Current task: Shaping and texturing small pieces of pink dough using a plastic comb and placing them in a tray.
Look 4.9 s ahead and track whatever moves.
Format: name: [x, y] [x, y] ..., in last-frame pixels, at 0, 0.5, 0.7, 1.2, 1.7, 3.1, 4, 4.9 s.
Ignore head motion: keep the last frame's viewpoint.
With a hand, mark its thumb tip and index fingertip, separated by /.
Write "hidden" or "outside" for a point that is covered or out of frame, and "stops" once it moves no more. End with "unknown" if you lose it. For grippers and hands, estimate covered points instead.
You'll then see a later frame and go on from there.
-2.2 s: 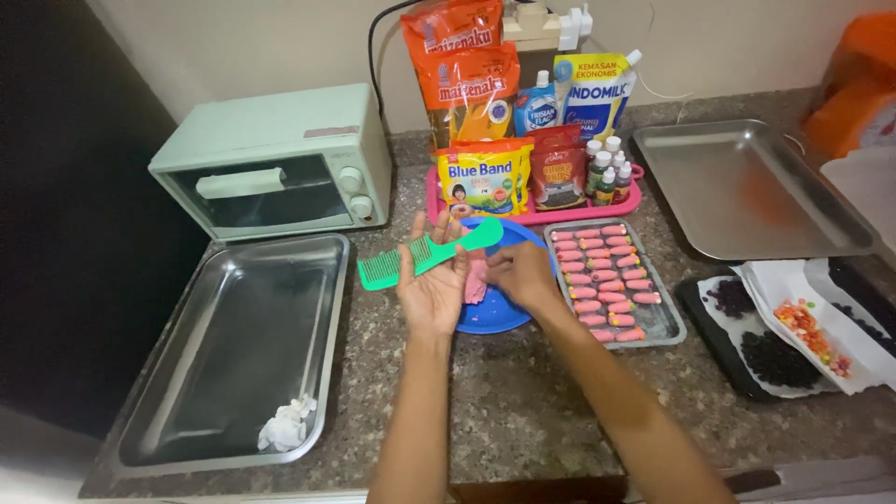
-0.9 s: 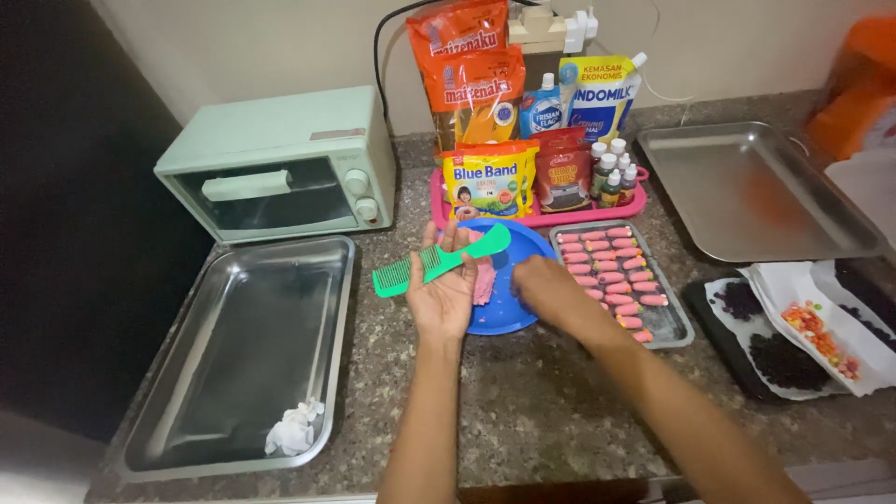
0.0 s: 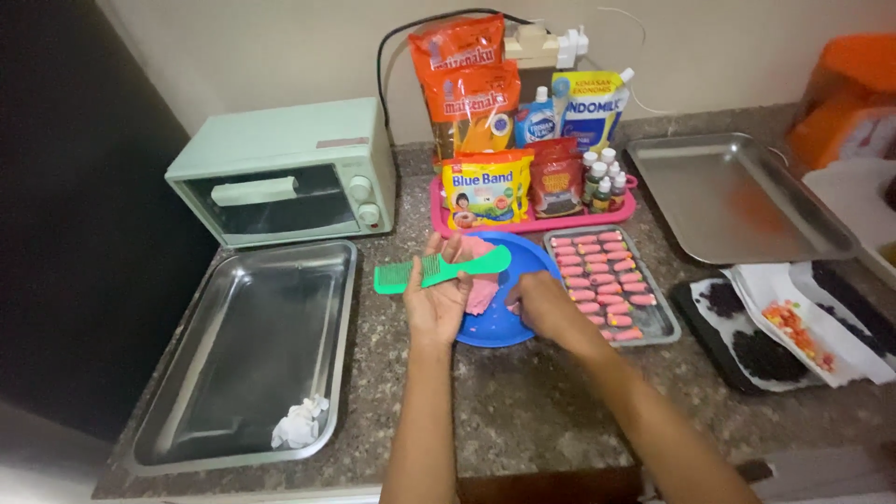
green plastic comb: [441, 270] [463, 341] [475, 339] [474, 341] [473, 341] [439, 316] [530, 337] [508, 337]
blue bowl of pink dough: [498, 290] [521, 366] stops
small pink dough piece: hidden [548, 356] [551, 378] [547, 380] [542, 382] [531, 314] [530, 375] [535, 372]
left hand: [415, 257]/[434, 236] [434, 324]/[455, 300] [446, 323]/[467, 298] [445, 330]/[466, 304] [443, 331]/[465, 304] [407, 305]/[427, 273] [506, 300]/[534, 286] [471, 315]/[520, 283]
right hand: [513, 308]/[509, 310] [550, 366]/[549, 360] [549, 381]/[548, 381] [540, 382]/[541, 391] [548, 378]/[544, 386] [509, 315]/[513, 312] [534, 377]/[530, 374] [505, 319]/[491, 257]

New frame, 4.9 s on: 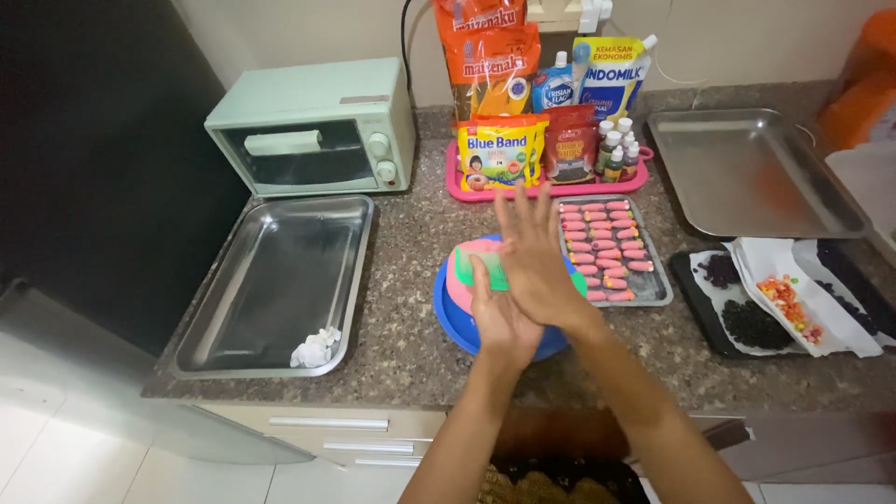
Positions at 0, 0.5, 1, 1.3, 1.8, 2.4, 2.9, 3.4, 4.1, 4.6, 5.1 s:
green plastic comb: [501, 274] [506, 276] [496, 271] [491, 281] [467, 260] [430, 258] [434, 261] [496, 263] [535, 276] [508, 276] [512, 275]
small pink dough piece: [521, 305] [524, 303] [499, 298] [485, 296] [462, 291] [425, 284] [430, 288] [492, 290] hidden hidden hidden
left hand: [468, 251]/[517, 227] [462, 257]/[504, 225] [470, 240]/[513, 215] [443, 235]/[501, 210] [407, 252]/[453, 215] [372, 253]/[413, 215] [378, 258]/[419, 220] [443, 251]/[486, 218] [474, 250]/[517, 225] [452, 246]/[495, 217] [472, 275]/[493, 226]
right hand: [496, 254]/[489, 198] [516, 249]/[509, 200] [547, 289]/[509, 220] [505, 270]/[491, 215] [589, 236]/[575, 244] [520, 260]/[518, 248] [541, 265]/[536, 254] [511, 294]/[493, 283] [501, 237]/[488, 217] [519, 289]/[502, 232] [551, 267]/[525, 219]

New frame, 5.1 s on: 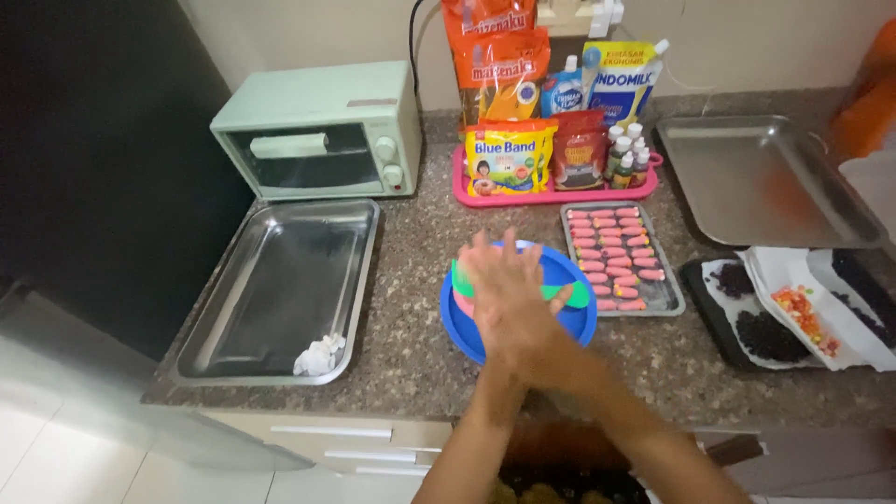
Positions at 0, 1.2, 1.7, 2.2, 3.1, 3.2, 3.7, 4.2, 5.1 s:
green plastic comb: [521, 288] [500, 298] [536, 306] [498, 297] [531, 295] [518, 300] [515, 287] [516, 292] [510, 294]
small pink dough piece: hidden [521, 338] [517, 333] [512, 328] [525, 332] [526, 332] [515, 318] [515, 331] [515, 334]
left hand: [480, 288]/[502, 238] [456, 268]/[498, 240] [462, 304]/[469, 256] [444, 268]/[504, 239] [471, 272]/[510, 237] [463, 267]/[521, 237] [462, 274]/[508, 242] [467, 277]/[515, 244] [463, 283]/[510, 245]
right hand: [561, 280]/[535, 231] [494, 273]/[488, 217] [443, 304]/[438, 243] [453, 269]/[447, 206] [505, 244]/[517, 193] [523, 239]/[520, 194] [515, 322]/[507, 313] [513, 331]/[506, 319] [533, 313]/[528, 288]

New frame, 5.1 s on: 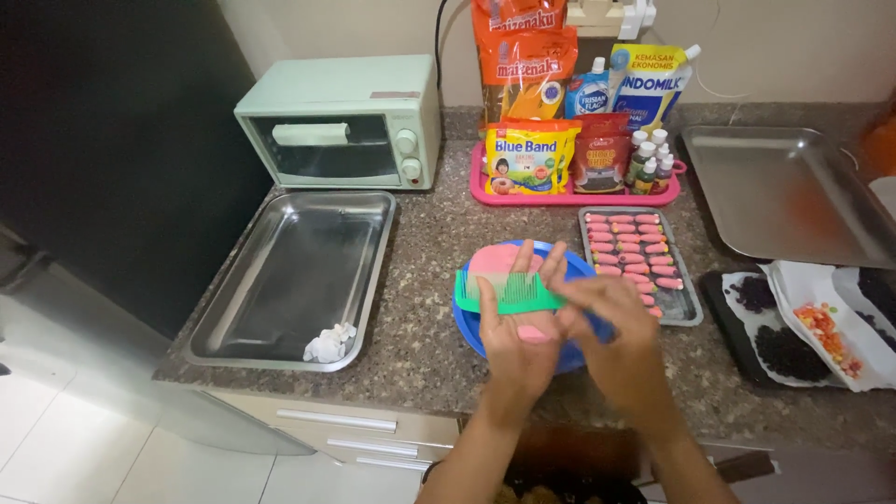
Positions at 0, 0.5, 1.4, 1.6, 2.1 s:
left hand: [483, 279]/[532, 243] [484, 273]/[522, 238] [520, 269]/[558, 249] [509, 271]/[550, 248] [525, 273]/[540, 237]
right hand: [554, 313]/[551, 288] [494, 265]/[497, 213] [530, 328]/[526, 315] [540, 325]/[541, 304] [553, 325]/[555, 317]

